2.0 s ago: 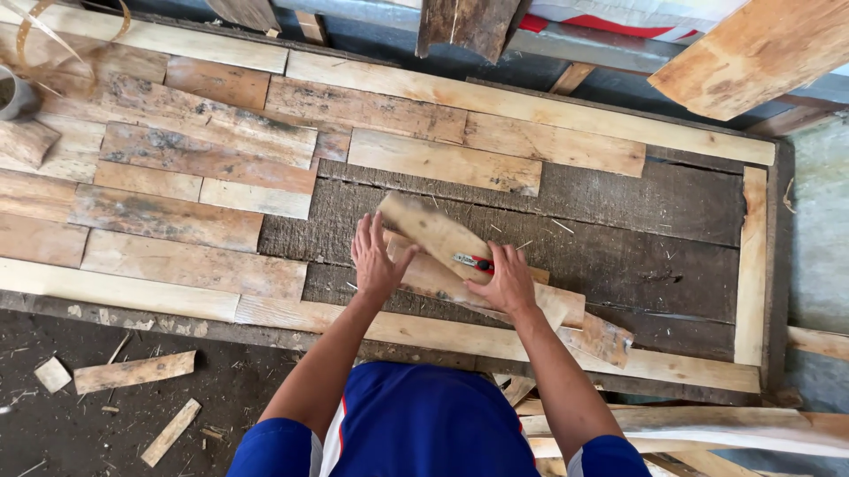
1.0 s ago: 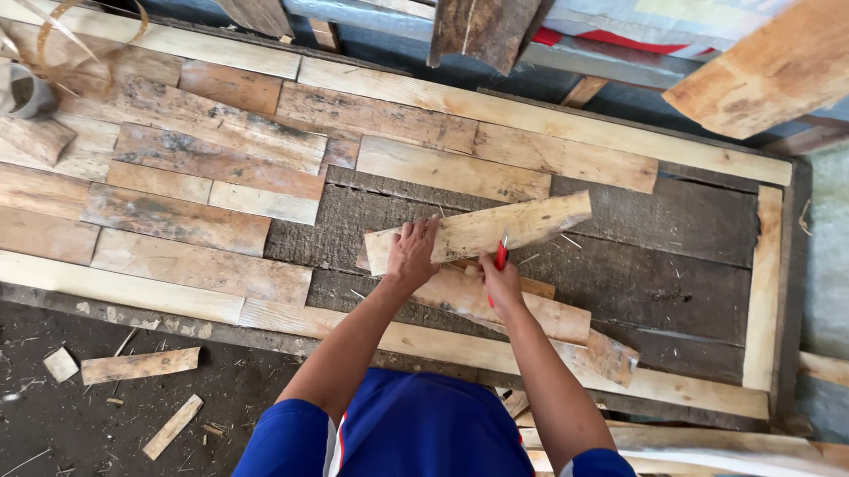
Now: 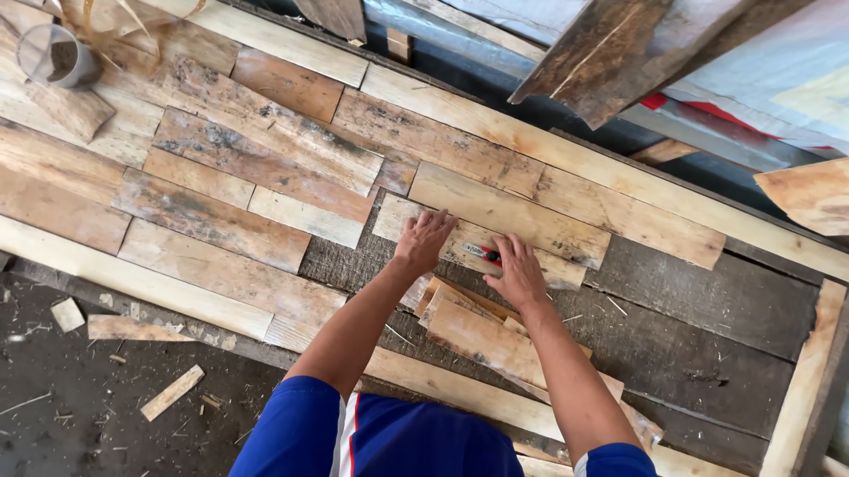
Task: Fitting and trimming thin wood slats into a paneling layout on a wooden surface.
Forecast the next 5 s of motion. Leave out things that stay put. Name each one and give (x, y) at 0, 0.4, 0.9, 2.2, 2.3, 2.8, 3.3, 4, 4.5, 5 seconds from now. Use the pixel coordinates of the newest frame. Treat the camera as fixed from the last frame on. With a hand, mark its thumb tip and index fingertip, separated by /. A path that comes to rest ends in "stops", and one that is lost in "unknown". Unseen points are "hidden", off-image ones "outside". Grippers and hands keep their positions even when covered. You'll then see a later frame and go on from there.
red utility knife: (490, 256) (480, 256) (482, 252) (482, 250) (480, 250) (481, 254) (481, 256) (569, 298) (557, 312) (538, 283)
left hand: (431, 254)/(454, 215) (410, 254)/(442, 220) (411, 250)/(440, 221) (409, 249)/(438, 219) (409, 249)/(438, 219) (413, 249)/(440, 221) (412, 251)/(440, 221) (463, 272)/(472, 246) (499, 301)/(514, 277) (490, 299)/(513, 277)
right hand: (486, 280)/(497, 236) (474, 282)/(486, 235) (474, 280)/(490, 233) (474, 277)/(487, 232) (474, 277)/(488, 233) (477, 276)/(490, 237) (481, 273)/(490, 239) (559, 291)/(571, 291) (545, 311)/(555, 306) (526, 303)/(553, 275)

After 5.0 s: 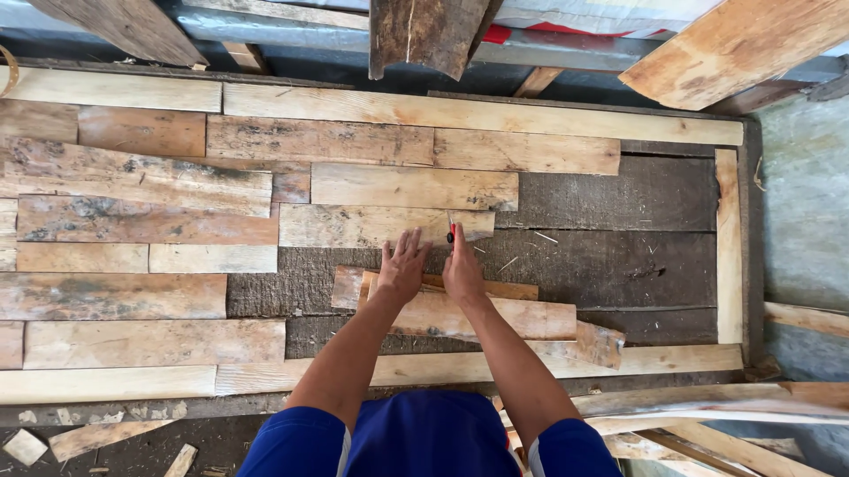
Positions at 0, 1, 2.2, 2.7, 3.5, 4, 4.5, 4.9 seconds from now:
red utility knife: (452, 236) (449, 232) (448, 234) (449, 237) (450, 239) (451, 247) (450, 258) (450, 270)
left hand: (415, 268)/(430, 238) (427, 268)/(427, 240) (432, 264)/(430, 236) stops
right hand: (449, 258)/(462, 222) (445, 256)/(460, 220) (442, 256)/(462, 222) (444, 259)/(462, 223) (442, 263)/(462, 228) (444, 271)/(463, 235) (444, 281)/(461, 246) (446, 288)/(462, 257)

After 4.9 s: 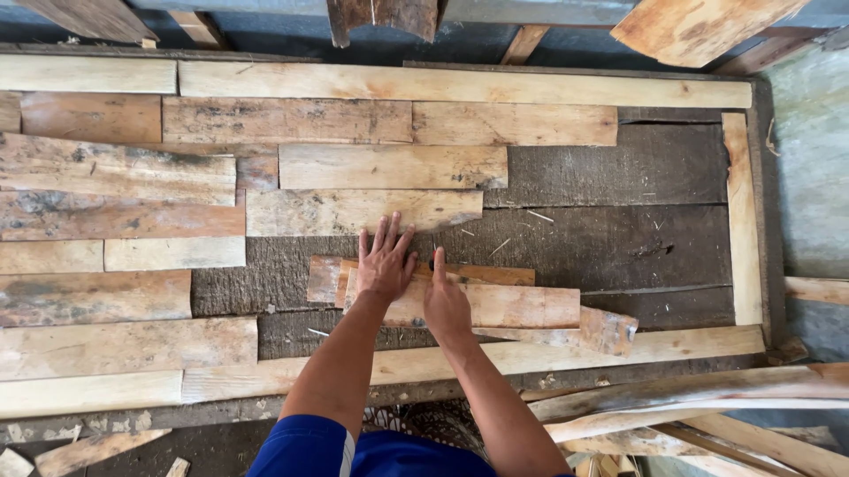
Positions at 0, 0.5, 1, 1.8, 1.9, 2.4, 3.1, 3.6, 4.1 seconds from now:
red utility knife: (434, 262) (433, 228) (432, 225) (430, 223) (430, 224) (432, 231) (430, 251) (432, 269) (431, 225)
right hand: (430, 282)/(446, 248) (429, 254)/(446, 216) (428, 249)/(445, 212) (423, 248)/(443, 209) (424, 248)/(442, 209) (423, 258)/(443, 218) (424, 276)/(444, 236) (428, 287)/(445, 253) (428, 247)/(444, 210)

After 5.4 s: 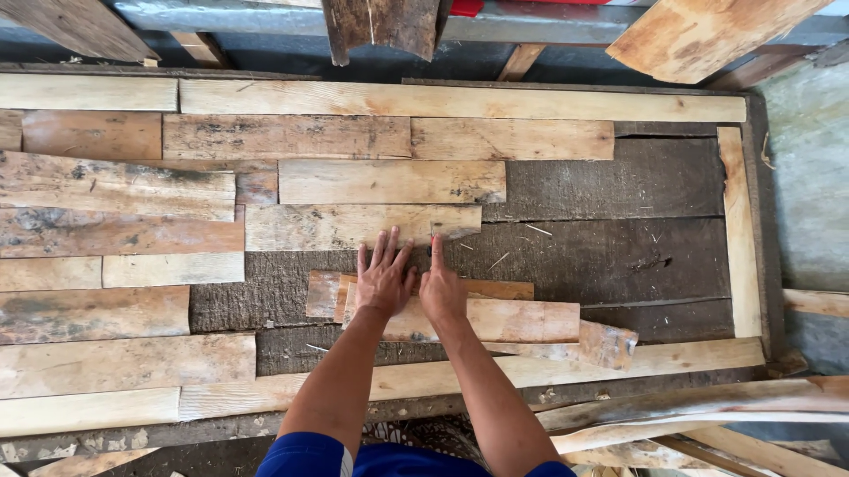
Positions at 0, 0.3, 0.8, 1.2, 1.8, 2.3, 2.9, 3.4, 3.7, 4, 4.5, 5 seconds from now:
right hand: (425, 272)/(444, 234) (425, 284)/(444, 243) (431, 271)/(446, 235) (428, 254)/(443, 216) (426, 255)/(443, 216) (426, 288)/(443, 250) (428, 256)/(445, 220) (428, 254)/(443, 217) (427, 254)/(445, 218) (427, 253)/(446, 218) (424, 263)/(443, 225) (424, 277)/(443, 238)

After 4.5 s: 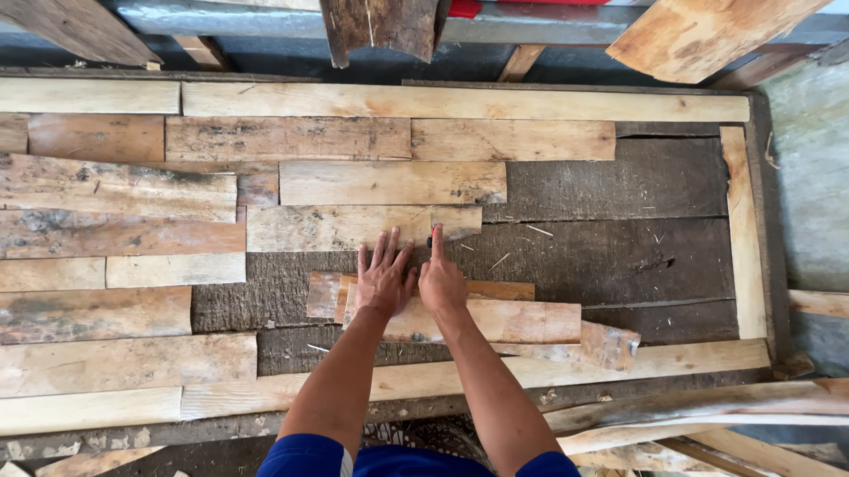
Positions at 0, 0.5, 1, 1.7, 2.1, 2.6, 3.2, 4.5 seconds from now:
red utility knife: (431, 240) (432, 253) (436, 276) (434, 232) (433, 234) (434, 233) (434, 240) (432, 275)
right hand: (425, 262)/(444, 224) (425, 276)/(444, 237) (431, 296)/(447, 261) (430, 253)/(446, 216) (429, 255)/(444, 218) (428, 253)/(447, 218) (427, 264)/(446, 224) (422, 298)/(441, 259)

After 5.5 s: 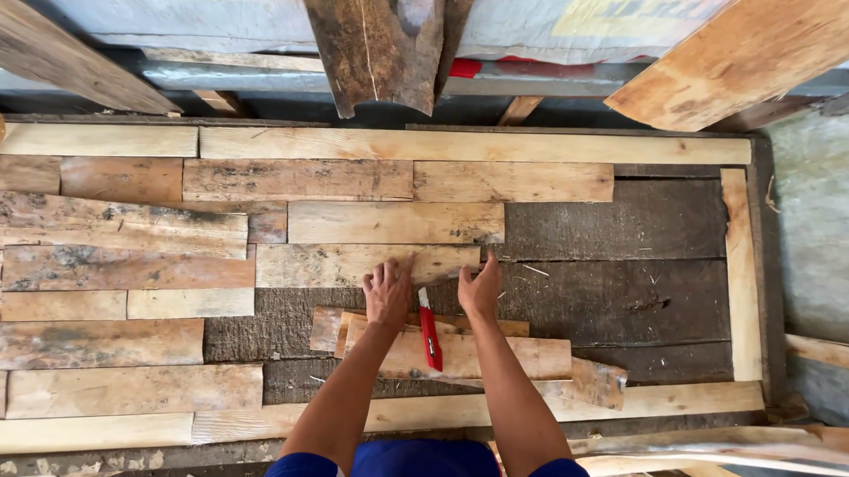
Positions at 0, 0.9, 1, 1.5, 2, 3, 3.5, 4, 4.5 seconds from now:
red utility knife: (430, 333) (430, 333) (430, 333) (430, 333) (430, 333) (436, 309) (447, 285) (440, 269) (436, 296)
small pale wood offcut: (458, 260) (451, 259) (467, 256) (457, 219) (439, 133) hidden hidden hidden hidden
left hand: (404, 283)/(410, 252) (406, 285)/(411, 253) (406, 283)/(411, 252) (407, 268)/(411, 245) (406, 265)/(408, 246) (410, 283)/(413, 254) stops
right hand: (464, 265)/(490, 251) (455, 253)/(459, 255) (477, 255)/(479, 259) (474, 225)/(483, 223) (460, 137)/(465, 134) (429, 323)/(441, 315) (444, 292)/(448, 284) (437, 275)/(442, 261) (436, 303)/(442, 287)

